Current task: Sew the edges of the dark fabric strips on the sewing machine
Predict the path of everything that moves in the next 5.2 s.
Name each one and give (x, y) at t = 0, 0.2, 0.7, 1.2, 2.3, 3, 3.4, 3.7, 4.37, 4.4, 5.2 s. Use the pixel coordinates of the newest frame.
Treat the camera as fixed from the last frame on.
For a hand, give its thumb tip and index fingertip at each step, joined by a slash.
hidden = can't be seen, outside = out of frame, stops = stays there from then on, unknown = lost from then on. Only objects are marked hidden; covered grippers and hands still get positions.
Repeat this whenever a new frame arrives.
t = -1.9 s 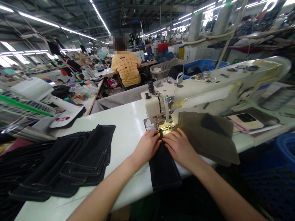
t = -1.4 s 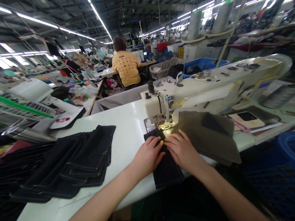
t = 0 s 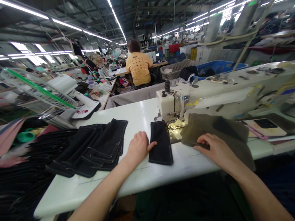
black stitched fabric piece: (160, 142) (158, 141) (152, 138) (105, 135) (108, 139) stops
black and olive fabric piece: hidden hidden hidden hidden (190, 177) (187, 158) (183, 162) (183, 164) (171, 167) (170, 167) (162, 157)
olive fabric piece with small label: (217, 135) (217, 135) (221, 131) (219, 131) (185, 158) (184, 149) (180, 153) (180, 155) (186, 155) (186, 155) (211, 139)
left hand: (154, 141)/(147, 140) (150, 140)/(148, 143) (152, 134)/(144, 137) (114, 128)/(105, 129) (158, 165)/(164, 160) (154, 163)/(162, 163) (152, 163)/(160, 164) (153, 165)/(161, 165) (169, 155)/(180, 153) (170, 157)/(180, 154) (157, 142)/(152, 143)
right hand: (196, 146)/(199, 145) (195, 143)/(200, 146) (197, 136)/(199, 142) (200, 133)/(202, 140) (211, 127)/(208, 125) (205, 139)/(205, 137) (201, 138)/(202, 136) (199, 135)/(200, 134) (194, 139)/(192, 134) (194, 139)/(193, 134) (214, 123)/(212, 119)

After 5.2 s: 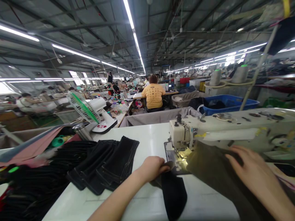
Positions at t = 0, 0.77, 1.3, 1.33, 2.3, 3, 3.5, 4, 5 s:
black and olive fabric piece: (171, 187) (174, 169) (172, 172) (171, 172) (169, 173) (167, 175) (168, 174) (166, 177) (166, 169)
olive fabric piece with small label: (228, 178) (245, 183) stops
left hand: (168, 168)/(162, 168) (187, 217)/(171, 169) (171, 196)/(179, 186) (172, 199)/(179, 189) (154, 170)/(151, 176) (152, 170)/(149, 174) (152, 170)/(150, 174) (146, 172)/(144, 177) (154, 164)/(155, 161)
right hand: (227, 158)/(225, 153) (184, 188)/(179, 176) (188, 206)/(177, 179) (188, 207)/(176, 182) (189, 171)/(190, 165) (185, 172)/(181, 171) (185, 172)/(182, 171) (184, 174)/(183, 173) (183, 178)/(182, 172)

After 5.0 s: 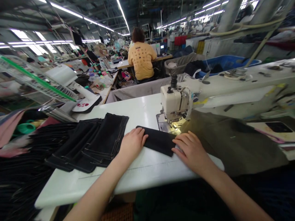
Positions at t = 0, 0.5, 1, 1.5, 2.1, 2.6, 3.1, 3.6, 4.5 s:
black and olive fabric piece: (157, 141) (163, 128) (164, 127) (164, 126) (162, 121) (159, 114) (147, 134) (152, 141) (153, 139)
left hand: (145, 138)/(145, 135) (167, 121)/(167, 114) (166, 120)/(167, 114) (165, 118)/(166, 112) (171, 141)/(175, 136) (167, 129)/(172, 126) (165, 131)/(169, 130) (171, 135)/(175, 134) (174, 150)/(177, 143)
right hand: (175, 147)/(174, 142) (173, 147)/(173, 140) (174, 144)/(173, 138) (173, 142)/(173, 138) (174, 142)/(172, 135) (173, 139)/(171, 132) (176, 140)/(173, 134) (176, 141)/(173, 137) (179, 145)/(175, 140)

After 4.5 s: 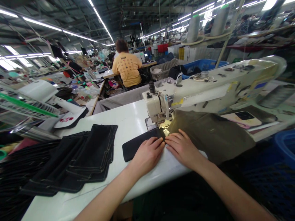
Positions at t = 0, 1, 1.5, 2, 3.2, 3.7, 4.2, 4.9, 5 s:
black and olive fabric piece: (142, 144) (139, 131) (138, 129) (150, 143) (143, 142) (146, 145) (147, 154) (144, 158) (143, 158)
left hand: (163, 151)/(166, 144) (156, 133)/(159, 129) (150, 131)/(158, 129) (137, 137)/(132, 138) (160, 138)/(162, 132) (160, 139)/(160, 131) (155, 140)/(155, 136) (153, 136)/(151, 141) (152, 136)/(151, 140)
right hand: (167, 146)/(163, 142) (163, 139)/(162, 135) (165, 138)/(162, 135) (177, 148)/(164, 147) (173, 141)/(163, 140) (171, 141)/(164, 137) (165, 140)/(162, 138) (159, 143)/(160, 140) (159, 144)/(161, 142)

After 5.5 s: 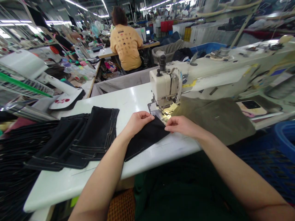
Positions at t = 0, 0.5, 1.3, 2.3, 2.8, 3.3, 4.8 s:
black and olive fabric piece: (146, 137) (147, 135) (147, 135) (146, 132) (146, 132) (146, 131) (147, 125)
left hand: (156, 117)/(152, 120) (156, 117)/(153, 119) (158, 116)/(154, 118) (159, 119)/(158, 120) (158, 133)/(159, 121) (155, 136)/(155, 122) (164, 123)/(167, 117)
right hand: (164, 130)/(167, 129) (165, 130)/(169, 130) (164, 128)/(170, 128) (169, 128)/(162, 127) (172, 128)/(160, 129) (175, 132)/(163, 132) (175, 129)/(165, 127)

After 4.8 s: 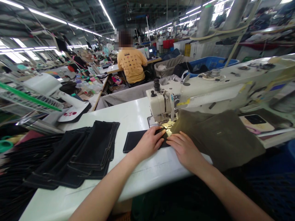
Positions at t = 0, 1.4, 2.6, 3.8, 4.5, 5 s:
black and olive fabric piece: (146, 141) (141, 126) (169, 160) (161, 144) (103, 138) (100, 143)
olive fabric piece with small label: (218, 136) (218, 136) (218, 136) (217, 135) (217, 132) (208, 137)
left hand: (163, 139)/(167, 132) (158, 131)/(161, 127) (161, 139)/(163, 133) (164, 141)/(161, 129) (117, 134)/(117, 132) (199, 136)/(198, 131)
right hand: (175, 145)/(164, 143) (170, 136)/(163, 134) (168, 144)/(164, 139) (183, 136)/(181, 132) (194, 136)/(196, 140) (196, 145)/(195, 148)

